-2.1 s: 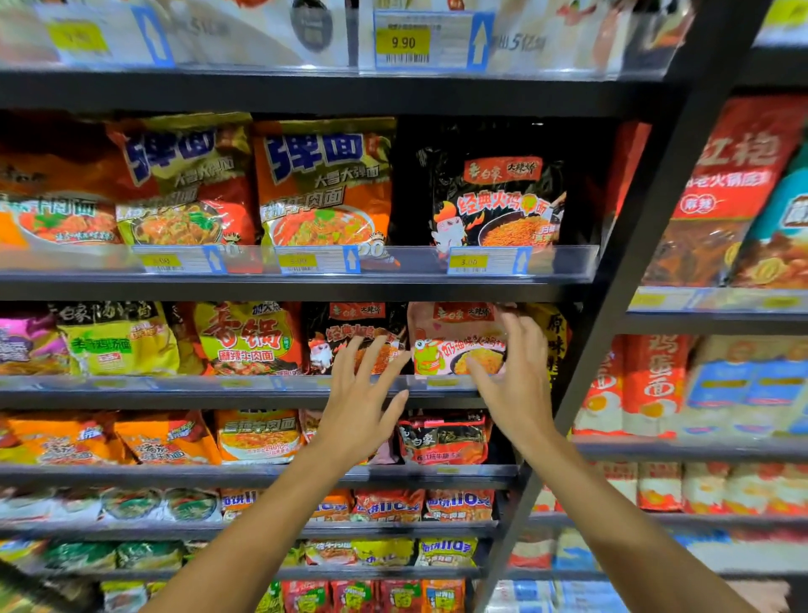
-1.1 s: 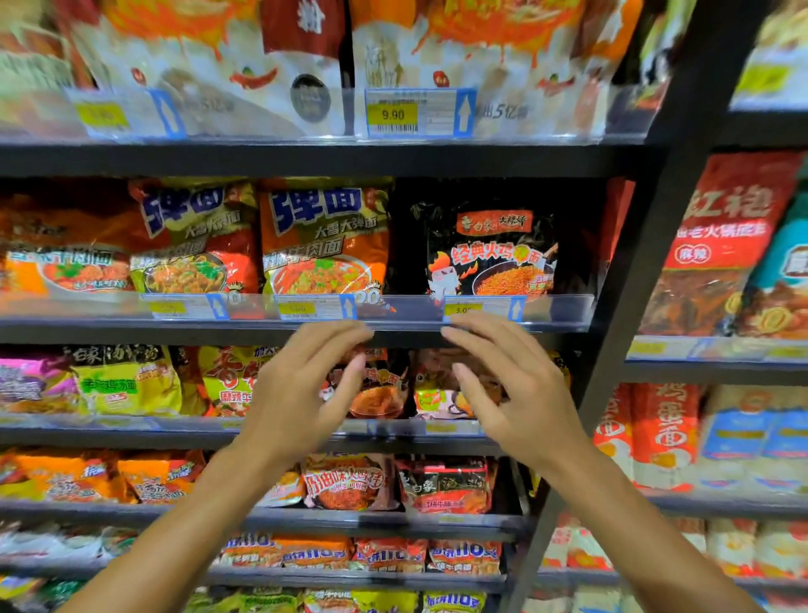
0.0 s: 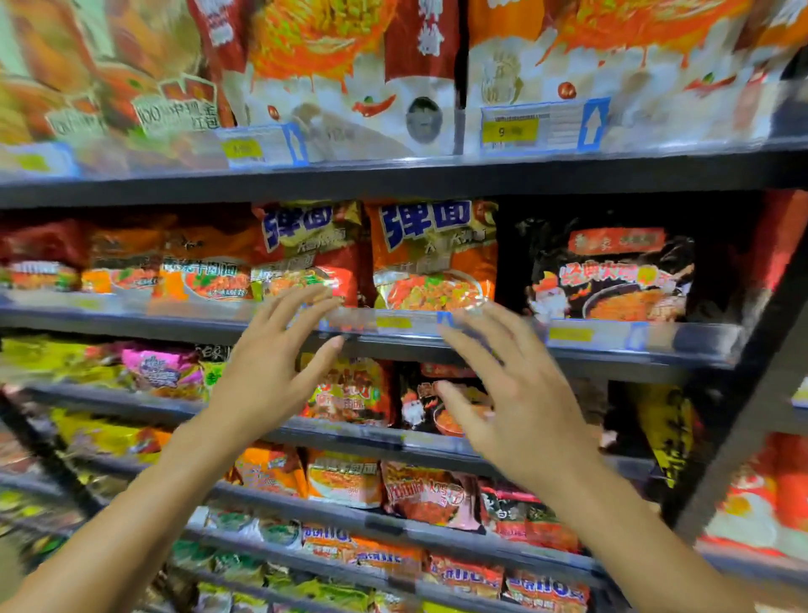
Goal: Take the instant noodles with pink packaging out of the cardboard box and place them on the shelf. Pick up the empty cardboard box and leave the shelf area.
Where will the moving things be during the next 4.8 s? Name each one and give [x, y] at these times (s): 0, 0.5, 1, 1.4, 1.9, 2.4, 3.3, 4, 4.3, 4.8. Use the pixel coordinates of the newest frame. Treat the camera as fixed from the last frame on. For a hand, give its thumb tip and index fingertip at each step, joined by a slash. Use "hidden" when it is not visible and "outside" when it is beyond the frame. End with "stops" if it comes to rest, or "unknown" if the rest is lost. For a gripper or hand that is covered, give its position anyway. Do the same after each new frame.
left hand: [337, 339]/[338, 302] [151, 311]/[174, 281] [196, 309]/[222, 273] [64, 292]/[86, 268] [7, 305]/[46, 287] outside outside outside outside outside
right hand: [443, 381]/[445, 329] [217, 325]/[237, 279] [222, 315]/[258, 274] [115, 322]/[125, 281] [38, 305]/[78, 273] outside outside outside outside outside

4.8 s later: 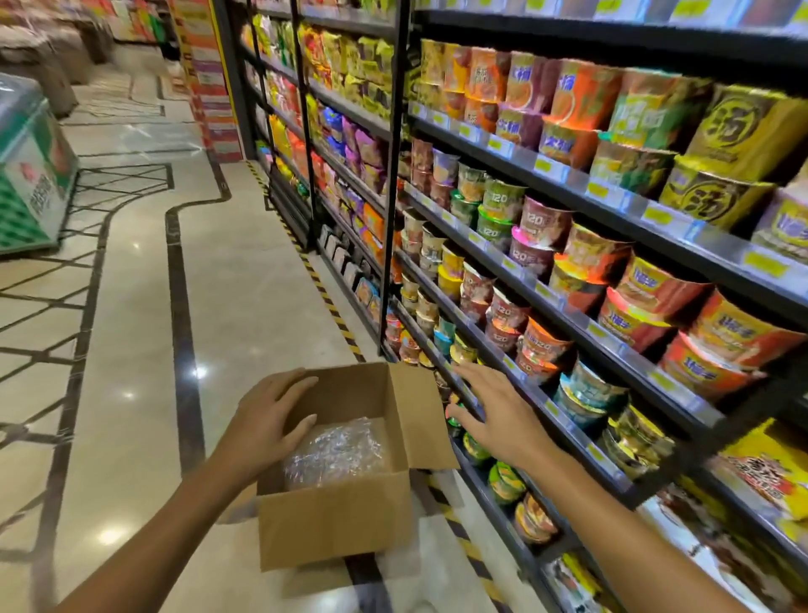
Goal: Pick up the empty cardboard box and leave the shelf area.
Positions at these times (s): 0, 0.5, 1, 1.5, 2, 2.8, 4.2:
open cardboard box with clear plastic wrap: [341, 460] [341, 460] [341, 460] [338, 452] [329, 450] [283, 437] [140, 221]
left hand: [315, 417]/[315, 382] [287, 400]/[278, 386] [281, 458]/[260, 449] [265, 477]/[261, 443] [253, 480]/[253, 446] [189, 460]/[186, 426] [20, 213]/[4, 184]
right hand: [450, 405]/[453, 365] [398, 379]/[405, 358] [390, 448]/[404, 428] [403, 461]/[406, 429] [397, 452]/[394, 425] [360, 426]/[353, 395] [217, 197]/[208, 172]

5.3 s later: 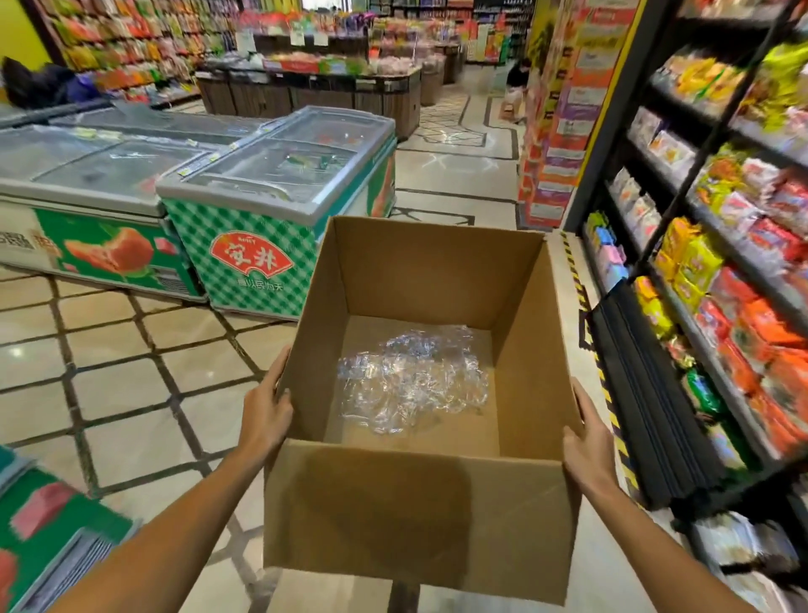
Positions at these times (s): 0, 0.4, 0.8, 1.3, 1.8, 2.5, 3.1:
open cardboard box with clear plastic wrap: [427, 394] [414, 275] [413, 226] [409, 202] [393, 232] [382, 258] [385, 257]
left hand: [287, 389]/[287, 347] [323, 288]/[322, 258] [343, 234]/[343, 210] [355, 215]/[355, 198] [349, 241]/[349, 230] [343, 268]/[343, 259] [350, 258]/[350, 254]
right hand: [568, 426]/[575, 382] [512, 298]/[515, 272] [485, 246]/[489, 227] [460, 218]/[465, 206] [436, 249]/[439, 240] [417, 278]/[419, 266] [413, 268]/[419, 264]

